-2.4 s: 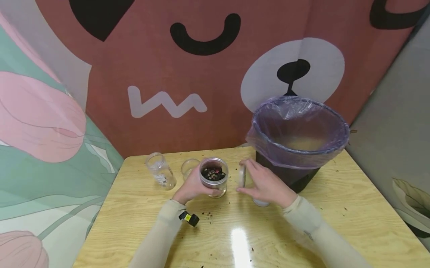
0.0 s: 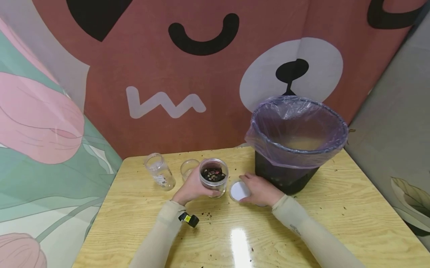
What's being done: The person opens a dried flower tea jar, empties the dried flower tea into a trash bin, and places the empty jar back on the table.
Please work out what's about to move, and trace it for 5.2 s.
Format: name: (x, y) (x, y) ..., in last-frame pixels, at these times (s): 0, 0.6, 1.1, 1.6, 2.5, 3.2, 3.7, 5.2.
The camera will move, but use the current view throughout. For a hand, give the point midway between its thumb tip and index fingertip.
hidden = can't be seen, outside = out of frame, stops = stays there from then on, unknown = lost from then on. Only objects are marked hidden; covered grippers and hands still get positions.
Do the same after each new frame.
clear plastic tea jar: (214, 175) (214, 175) (215, 166) (218, 140) (250, 119) (259, 119) (261, 117) (268, 118)
left hand: (221, 178) (222, 178) (223, 166) (225, 140) (253, 119) (260, 118) (261, 117) (263, 115)
right hand: (242, 190) (241, 191) (237, 180) (280, 147) (311, 154) stops

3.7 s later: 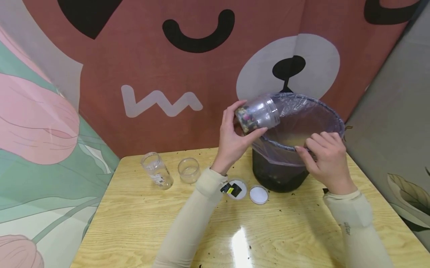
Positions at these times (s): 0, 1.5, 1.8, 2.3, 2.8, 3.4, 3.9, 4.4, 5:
clear plastic tea jar: (257, 115) (265, 116) (266, 117) (268, 118) (270, 117) stops
left hand: (257, 115) (259, 113) (259, 113) (262, 113) (265, 112) (268, 113) stops

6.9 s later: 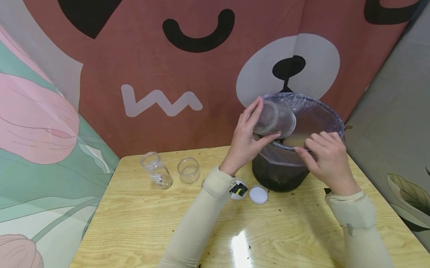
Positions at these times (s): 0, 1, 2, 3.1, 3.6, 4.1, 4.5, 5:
clear plastic tea jar: (274, 119) (274, 119) (273, 118) (262, 124) (268, 120) (274, 118) stops
left hand: (273, 118) (275, 120) (274, 119) (254, 127) (261, 121) (272, 119) (274, 118) (265, 119)

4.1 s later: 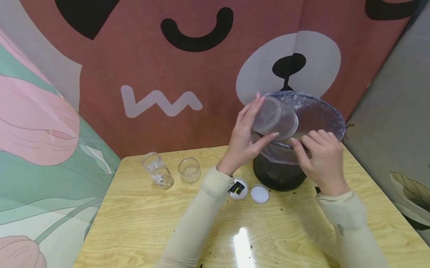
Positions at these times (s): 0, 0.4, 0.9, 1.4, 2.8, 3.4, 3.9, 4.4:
clear plastic tea jar: (274, 118) (275, 118) (272, 117) (260, 129) (224, 150) (226, 158) stops
left hand: (272, 118) (274, 118) (265, 119) (256, 133) (227, 149) (228, 157) stops
right hand: (301, 144) (300, 145) (298, 125) (276, 131) (226, 149) (230, 155) stops

